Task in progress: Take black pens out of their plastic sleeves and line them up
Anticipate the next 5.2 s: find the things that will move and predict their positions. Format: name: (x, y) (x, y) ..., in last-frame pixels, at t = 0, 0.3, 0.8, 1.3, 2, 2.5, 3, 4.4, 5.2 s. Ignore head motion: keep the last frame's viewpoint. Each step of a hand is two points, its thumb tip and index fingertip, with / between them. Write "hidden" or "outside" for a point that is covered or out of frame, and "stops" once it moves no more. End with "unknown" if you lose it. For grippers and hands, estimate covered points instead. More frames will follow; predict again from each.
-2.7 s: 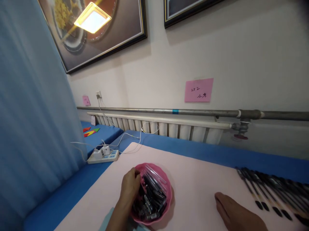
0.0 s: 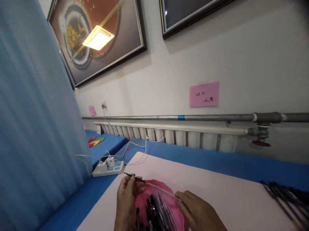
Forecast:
pen with clear barrel: (164, 191) (163, 191) (161, 192) (178, 187) (180, 191) (181, 191) (181, 188) (172, 206) (168, 206)
black ink refill: (137, 178) (137, 179) (147, 181) hidden hidden hidden hidden hidden hidden
left hand: (136, 174)/(135, 175) (135, 174)/(135, 176) (147, 179)/(149, 182) (141, 177)/(142, 178) (149, 204)/(147, 204) (143, 202)/(147, 203) (143, 218)/(150, 216) (147, 182)/(146, 182) (152, 182)/(150, 182)
right hand: (180, 198)/(171, 196) (181, 199)/(172, 196) (175, 202)/(171, 206) (178, 192)/(174, 192) (177, 195)/(180, 199) (178, 195)/(179, 199) (178, 193)/(179, 197) (178, 212)/(174, 219) (172, 212)/(168, 217)

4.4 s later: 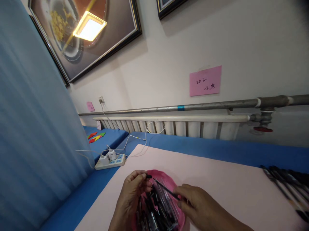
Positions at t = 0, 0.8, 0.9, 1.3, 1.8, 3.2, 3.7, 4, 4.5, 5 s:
pen with clear barrel: (173, 194) (168, 194) (168, 193) (166, 191) (176, 182) (169, 183) (171, 183) (165, 195) (164, 192) (165, 190)
black rubber pen grip: (148, 176) (153, 179) (152, 177) (157, 178) (170, 166) (164, 168) (165, 167) (155, 183) (155, 182) (155, 179)
left hand: (147, 173)/(147, 173) (152, 172)/(150, 172) (152, 172)/(151, 173) (159, 174)/(161, 177) (140, 171)/(141, 170) (166, 186)/(162, 185) (160, 182)/(159, 180) (145, 171)/(143, 169) (147, 172)/(147, 170) (151, 172)/(151, 172)
right hand: (178, 198)/(175, 205) (173, 199)/(169, 204) (172, 200)/(168, 205) (170, 199)/(166, 205) (176, 187)/(176, 191) (172, 196)/(173, 198) (173, 194)/(173, 197) (172, 203)/(168, 209) (171, 201)/(169, 209) (172, 198)/(172, 202)

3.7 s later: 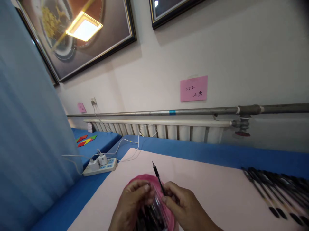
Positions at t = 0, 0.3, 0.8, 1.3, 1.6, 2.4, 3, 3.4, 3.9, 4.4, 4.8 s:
pen with clear barrel: (162, 187) (155, 200) (154, 197) (155, 195) (155, 193) (155, 190) (155, 193) (156, 193) (156, 195) (178, 175) (187, 175)
black rubber pen grip: (156, 171) (146, 188) (146, 187) (146, 184) (145, 182) (146, 181) (145, 182) (146, 183) (148, 185) (178, 164) (192, 169)
silver pen tip: hidden (136, 176) (139, 178) (141, 178) (140, 176) (140, 176) (140, 176) (140, 177) (142, 179) (179, 159) (195, 165)
left hand: (151, 186)/(150, 185) (136, 176)/(135, 173) (139, 177)/(138, 175) (143, 176)/(143, 177) (142, 176)/(143, 179) (142, 175)/(143, 178) (142, 176)/(142, 179) (144, 176)/(143, 180) (145, 178)/(145, 179) (137, 178)/(138, 180) (139, 194)/(141, 197)
right hand: (163, 198)/(163, 202) (162, 208)/(158, 214) (161, 206)/(159, 215) (162, 203)/(162, 207) (161, 203)/(155, 199) (164, 200)/(163, 205) (161, 198)/(162, 209) (161, 199)/(162, 207) (160, 199)/(163, 208) (175, 177)/(180, 186) (181, 177)/(185, 181)

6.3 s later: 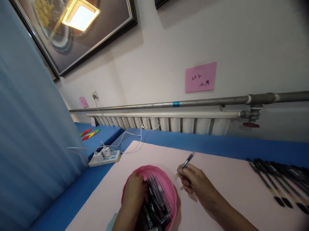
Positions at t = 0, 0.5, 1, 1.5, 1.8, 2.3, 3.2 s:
pen with clear barrel: (184, 166) (178, 168) (180, 170) (179, 170) (179, 170) (178, 171) (176, 172)
black rubber pen grip: (190, 158) (185, 159) (190, 166) (189, 166) (190, 166) (188, 167) (186, 166)
silver pen tip: (193, 153) (188, 153) (197, 164) (196, 164) (197, 164) (194, 164) (192, 163)
black pen end plug: hidden (153, 179) (159, 177) (160, 177) (160, 176) (159, 179) (160, 181)
left hand: (144, 184)/(147, 183) (154, 176)/(154, 174) (158, 176)/(158, 175) (161, 177)/(159, 176) (158, 172)/(162, 176) (158, 172)/(164, 179) (158, 172)/(162, 188)
right hand: (177, 169)/(180, 172) (172, 172)/(173, 174) (169, 171)/(169, 173) (169, 170)/(169, 176) (169, 170)/(170, 176) (168, 171)/(169, 177) (167, 172)/(168, 177)

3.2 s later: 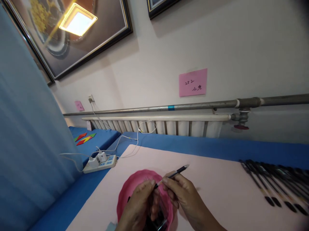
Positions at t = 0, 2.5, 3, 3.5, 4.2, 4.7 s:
pen with clear barrel: (172, 176) hidden hidden hidden (180, 197) (180, 197)
black rubber pen grip: (181, 169) hidden hidden hidden (178, 180) (176, 183)
silver pen tip: (186, 166) hidden hidden hidden (176, 172) (174, 175)
left hand: (154, 176)/(158, 193) (142, 198)/(148, 193) (134, 182)/(138, 184) unknown

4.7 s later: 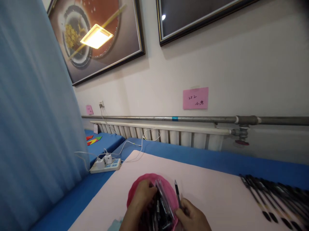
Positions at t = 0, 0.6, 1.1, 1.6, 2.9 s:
pen with clear barrel: (180, 203) (191, 201) (188, 202) (186, 200) (176, 206)
black rubber pen grip: (177, 189) (186, 182) (183, 182) (181, 182) (169, 193)
silver pen tip: (175, 182) (185, 176) (181, 175) (179, 175) (164, 186)
left hand: (155, 190)/(156, 192) (150, 186)/(150, 189) (147, 183)/(146, 186) (146, 184)/(146, 187) (145, 180)/(144, 176)
right hand: (175, 208)/(180, 214) (185, 192)/(184, 204) (182, 193)/(180, 203) (181, 197)/(180, 205) (174, 207)/(171, 211)

